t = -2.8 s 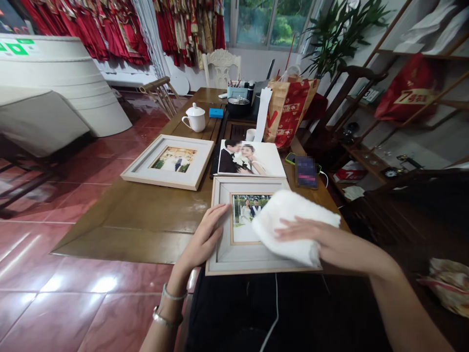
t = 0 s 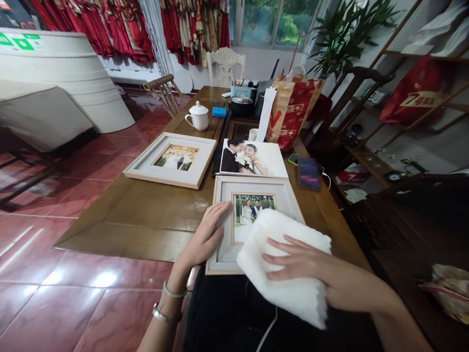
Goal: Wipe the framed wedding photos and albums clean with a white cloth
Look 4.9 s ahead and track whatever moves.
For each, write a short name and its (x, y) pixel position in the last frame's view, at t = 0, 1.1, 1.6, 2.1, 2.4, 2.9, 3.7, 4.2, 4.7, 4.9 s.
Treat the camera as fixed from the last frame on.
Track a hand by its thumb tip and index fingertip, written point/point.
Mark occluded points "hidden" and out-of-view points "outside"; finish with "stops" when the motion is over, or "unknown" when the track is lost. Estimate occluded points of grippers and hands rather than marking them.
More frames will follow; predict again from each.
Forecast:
white cloth: hidden (301, 263) (268, 184) (292, 199) (285, 210) (277, 251) (257, 192) (280, 238) (296, 181) (285, 199)
left hand: (223, 225)/(234, 205) (229, 227)/(238, 209) (226, 226)/(240, 215) (226, 225)/(241, 221) (226, 224)/(236, 208) (228, 227)/(236, 207) (225, 226)/(238, 213) stops

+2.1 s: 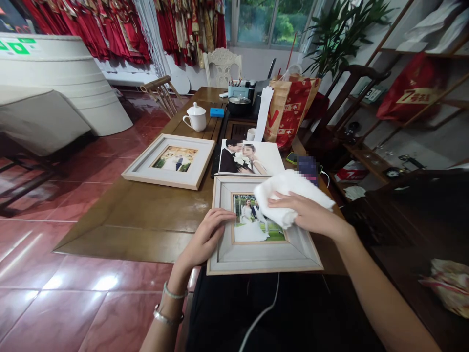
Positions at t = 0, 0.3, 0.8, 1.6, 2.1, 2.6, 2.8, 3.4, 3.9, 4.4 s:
white cloth: (290, 198) (283, 208) (276, 250) (256, 191) (279, 236) (294, 179) (283, 198) (285, 189) (289, 272) (286, 180)
left hand: (225, 225)/(239, 220) (225, 224)/(234, 208) stops
right hand: (297, 214)/(263, 205) (292, 228)/(259, 207) (300, 271)/(255, 268) (266, 210)/(234, 203) (303, 263)/(256, 243) (297, 199)/(273, 180) (292, 220)/(261, 207) (295, 210)/(266, 192) (324, 285)/(271, 286) (292, 200)/(268, 184)

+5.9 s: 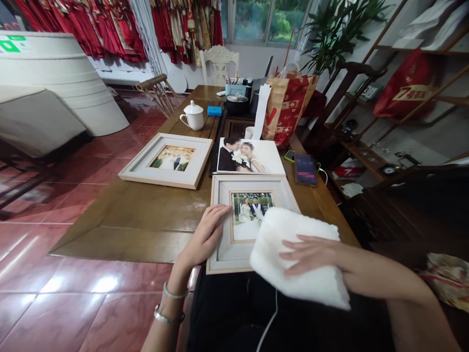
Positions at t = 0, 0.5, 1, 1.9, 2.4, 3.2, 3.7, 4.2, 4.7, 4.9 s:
white cloth: (299, 256) (267, 204) (296, 257) (250, 188) (251, 236) (283, 184) (283, 245) (254, 208) (304, 206) (294, 185)
left hand: (221, 224)/(235, 209) (220, 221)/(229, 202) (226, 225)/(232, 202) (224, 223)/(239, 217) (213, 221)/(226, 199) (225, 224)/(237, 213) (223, 222)/(230, 200) (223, 222)/(227, 197) (223, 221)/(231, 200) (222, 221)/(231, 200)
right hand: (320, 271)/(287, 274) (271, 228)/(241, 209) (321, 279)/(276, 277) (262, 204)/(233, 201) (269, 264)/(224, 251) (283, 204)/(257, 190) (308, 264)/(260, 260) (256, 230)/(228, 213) (317, 230)/(282, 214) (298, 204)/(274, 186)

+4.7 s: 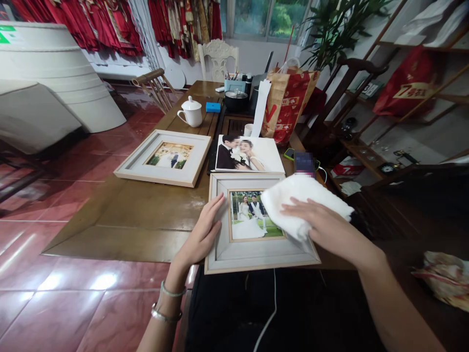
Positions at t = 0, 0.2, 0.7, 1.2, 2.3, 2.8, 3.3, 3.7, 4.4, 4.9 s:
white cloth: (303, 204) (293, 183) (286, 271) (291, 181) (280, 253) (292, 179) (276, 264) (287, 181) (312, 228) (295, 217)
left hand: (220, 220)/(228, 198) (220, 221)/(228, 199) (220, 220)/(229, 200) (220, 221)/(236, 211) (220, 220)/(235, 209) (219, 221)/(235, 210) (219, 221)/(233, 206) stops
right hand: (315, 228)/(280, 213) (296, 203)/(272, 184) (309, 295)/(267, 278) (292, 198)/(272, 180) (298, 276)/(258, 258) (294, 197)/(271, 183) (295, 283)/(264, 284) (291, 201)/(268, 186) (326, 246)/(297, 239) (310, 245)/(271, 226)

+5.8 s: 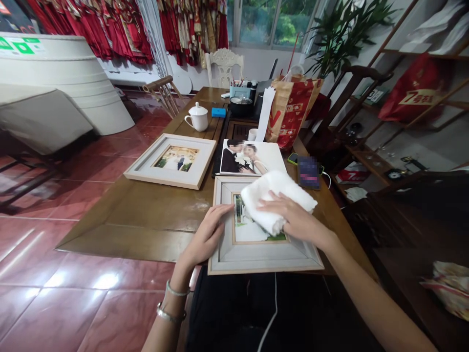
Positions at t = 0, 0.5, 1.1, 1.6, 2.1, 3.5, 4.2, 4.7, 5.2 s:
white cloth: (277, 200) (298, 210) (255, 244) (288, 244) (246, 182) (290, 195) (304, 206) (273, 253) (301, 194)
left hand: (223, 223)/(236, 208) (222, 223)/(237, 208) (219, 222)/(231, 200) (227, 226)/(239, 216) (226, 228)/(242, 236) (226, 224)/(239, 213) (226, 223)/(240, 213) (224, 223)/(232, 200) (223, 224)/(231, 200)
right hand: (288, 220)/(257, 209) (318, 232)/(283, 219) (277, 271)/(231, 256) (313, 269)/(266, 258) (262, 196)/(233, 187) (293, 217)/(266, 199) (319, 226)/(285, 212) (301, 283)/(249, 267) (305, 215)/(277, 197)

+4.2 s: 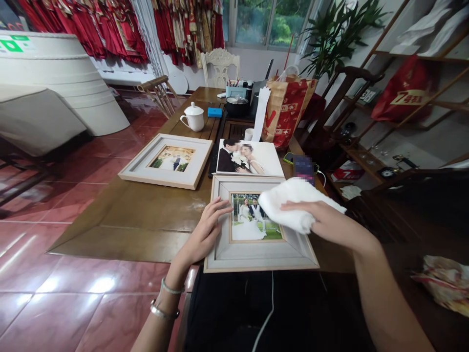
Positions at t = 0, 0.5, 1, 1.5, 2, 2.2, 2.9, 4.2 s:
white cloth: (298, 204) (269, 250) (295, 192) (310, 251) (290, 189) (295, 233) (280, 187) (283, 259)
left hand: (222, 223)/(235, 212) (219, 222)/(228, 200) (219, 223)/(227, 200) (218, 223)/(227, 200) (219, 223)/(229, 200) (219, 223)/(228, 200) (219, 224)/(232, 206) (219, 223)/(227, 199)
right hand: (313, 223)/(280, 210) (295, 280)/(245, 266) (300, 213)/(272, 196) (330, 268)/(294, 251) (287, 210)/(265, 192) (310, 260)/(268, 239) (282, 207)/(262, 187) (303, 268)/(266, 259)

